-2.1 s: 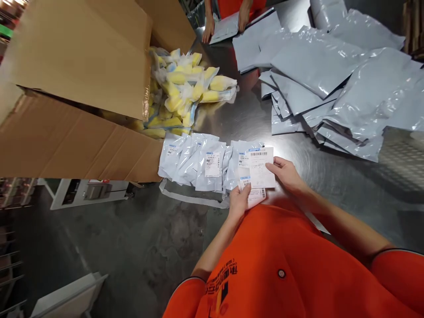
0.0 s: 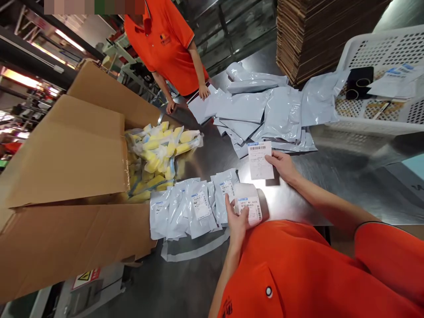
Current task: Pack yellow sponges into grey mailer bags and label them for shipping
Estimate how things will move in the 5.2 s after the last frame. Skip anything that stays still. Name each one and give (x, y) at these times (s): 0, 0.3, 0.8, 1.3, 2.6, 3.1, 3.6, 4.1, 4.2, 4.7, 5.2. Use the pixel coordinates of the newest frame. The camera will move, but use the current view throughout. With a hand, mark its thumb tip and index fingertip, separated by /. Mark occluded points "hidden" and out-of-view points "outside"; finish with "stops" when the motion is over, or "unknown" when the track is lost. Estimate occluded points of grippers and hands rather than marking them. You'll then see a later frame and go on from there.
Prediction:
strip of shipping labels: (248, 205) (243, 204) (259, 207) (254, 198) (228, 224) (240, 246) (225, 248) (217, 238) (219, 237) (219, 234) (223, 236)
white packing slip: (260, 161) (264, 159) (261, 160) (255, 150) (175, 87) stops
grey mailer bag: hidden hidden hidden hidden (276, 138) (219, 183) (218, 203) (214, 200) stops
left hand: (247, 205)/(226, 195) (244, 202)/(218, 190) (255, 199)/(247, 176) (257, 177)/(253, 157) (223, 218)/(225, 221) (237, 244)/(237, 241) (220, 245)/(224, 245) (218, 237)/(222, 240) (218, 236)/(222, 239) (219, 226)/(221, 231) (225, 236)/(226, 232)
right hand: (265, 157)/(266, 161) (269, 155)/(269, 159) (266, 156)/(266, 159) (259, 146)/(258, 149) (262, 143)/(262, 125) (226, 199)/(214, 191) (220, 193)/(219, 193) (212, 243)/(220, 238) (211, 234)/(218, 230) (221, 193)/(215, 184) (217, 233)/(225, 229)

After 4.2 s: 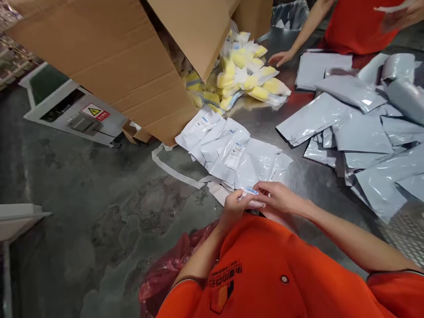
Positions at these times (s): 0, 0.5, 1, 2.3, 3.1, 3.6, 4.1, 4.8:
strip of shipping labels: (252, 198) (238, 192) (255, 201) (235, 183) (230, 198) (232, 194) (231, 186) (230, 174)
grey mailer bag: (307, 119) (307, 119) (307, 119) (308, 118) (246, 162) stops
white shipping label: hidden hidden hidden hidden (233, 186) (246, 165) (249, 160) (253, 152)
left hand: (250, 196)/(248, 201) (243, 186)/(240, 191) (257, 202)/(254, 199) (233, 185)/(234, 190) (230, 205)/(229, 195) (232, 196)/(230, 194) unknown
right hand: (253, 191)/(254, 192) (264, 165)/(264, 154) (257, 195)/(262, 199) (296, 135)/(291, 126) (235, 177)/(236, 178) (248, 157)/(250, 159) (239, 164)/(244, 148) (320, 137)/(319, 128)

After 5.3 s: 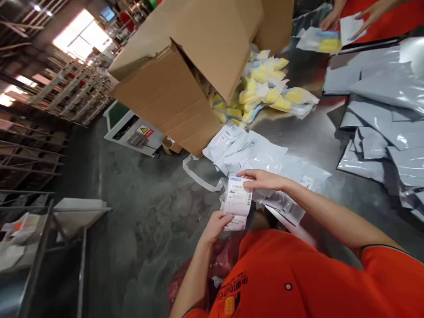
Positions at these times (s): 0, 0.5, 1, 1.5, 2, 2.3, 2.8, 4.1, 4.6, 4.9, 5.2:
strip of shipping labels: (237, 203) (251, 202) (239, 196) (250, 187) (264, 188) (250, 179) (259, 185) (267, 203) (277, 206) (274, 207) (267, 208)
white shipping label: (238, 192) (254, 199) (260, 163) (263, 161) stops
left hand: (233, 217)/(237, 216) (253, 201)/(249, 200) (237, 203)/(240, 206) (249, 193)/(251, 198) (264, 182)/(259, 181) (252, 174)/(247, 173) (262, 179)/(258, 181) (269, 198)/(264, 199) (279, 204)/(274, 205) (276, 204)/(273, 206) (268, 205)/(264, 205)
right hand: (241, 185)/(237, 181) (258, 183)/(261, 187) (265, 161)/(271, 146) (257, 159)/(253, 152) (276, 166)/(269, 165) (359, 140)/(368, 133) (371, 129)/(379, 119) (321, 178)/(316, 174) (320, 182)/(316, 177) (322, 180)/(321, 175) (373, 161)/(392, 146)

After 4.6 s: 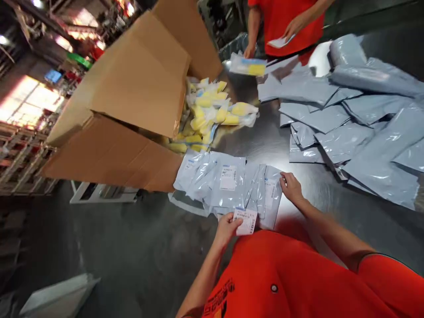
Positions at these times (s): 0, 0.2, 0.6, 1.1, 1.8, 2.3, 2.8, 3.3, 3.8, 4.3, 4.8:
strip of shipping labels: (245, 222) (242, 225) (238, 227) (242, 227) (233, 243) (229, 235) (225, 230) (205, 226) (207, 232) (210, 226) (191, 228)
grey mailer bag: hidden hidden (347, 138) (342, 146) (220, 192) (217, 193) (217, 193) (229, 188) (228, 185) (238, 173) (230, 187)
white shipping label: hidden hidden hidden hidden (237, 239) (234, 230) (230, 226) (232, 176) (236, 166) (233, 182) (233, 182)
left hand: (245, 220)/(244, 221) (242, 222)/(243, 222) (237, 224)/(238, 224) (241, 225)/(241, 224) (231, 242)/(233, 239) (226, 231)/(228, 235) (223, 224)/(221, 231) (204, 238)/(211, 237) (205, 238)/(211, 243) (209, 235)/(215, 240) (186, 245)/(191, 244)
right hand: (282, 180)/(279, 175) (282, 177)/(282, 172) (311, 149)/(318, 134) (325, 148)/(324, 147) (225, 190)/(224, 185) (227, 222)/(232, 221) (221, 219)/(229, 218) (229, 177)/(234, 172) (226, 177)/(228, 166) (233, 182)/(231, 173) (219, 190)/(219, 180)

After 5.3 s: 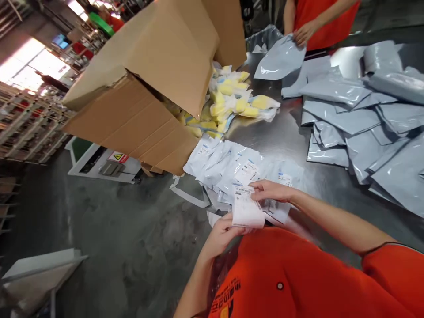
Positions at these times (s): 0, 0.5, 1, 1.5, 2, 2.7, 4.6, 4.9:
strip of shipping labels: (247, 210) (260, 207) (266, 216) (255, 217) (244, 213) (239, 195) hidden hidden
grey mailer bag: hidden hidden (298, 148) (258, 171) stops
white shipping label: hidden hidden (267, 215) (256, 217) (274, 168) hidden (271, 166) (271, 166)
left hand: (244, 226)/(247, 231) (262, 203)/(256, 207) (268, 211)/(263, 215) (254, 215)/(254, 218) (237, 217)/(235, 218) (233, 200)/(233, 204) unknown
right hand: (252, 193)/(243, 191) (305, 164)/(304, 157) (324, 164)/(312, 156) (260, 200)/(253, 192) (281, 159)/(283, 161) (250, 179)/(252, 167) outside unknown

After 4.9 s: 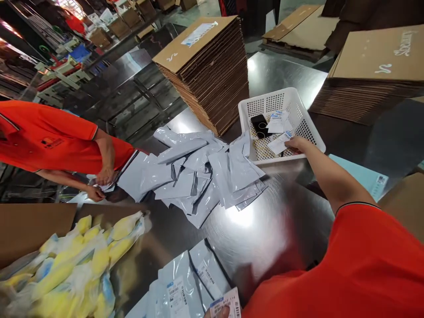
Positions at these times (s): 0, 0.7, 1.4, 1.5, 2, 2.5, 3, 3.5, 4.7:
white packing slip: (272, 150) (253, 172) (217, 255) (217, 256) (217, 252) (217, 252) (216, 254) (219, 256) (211, 265)

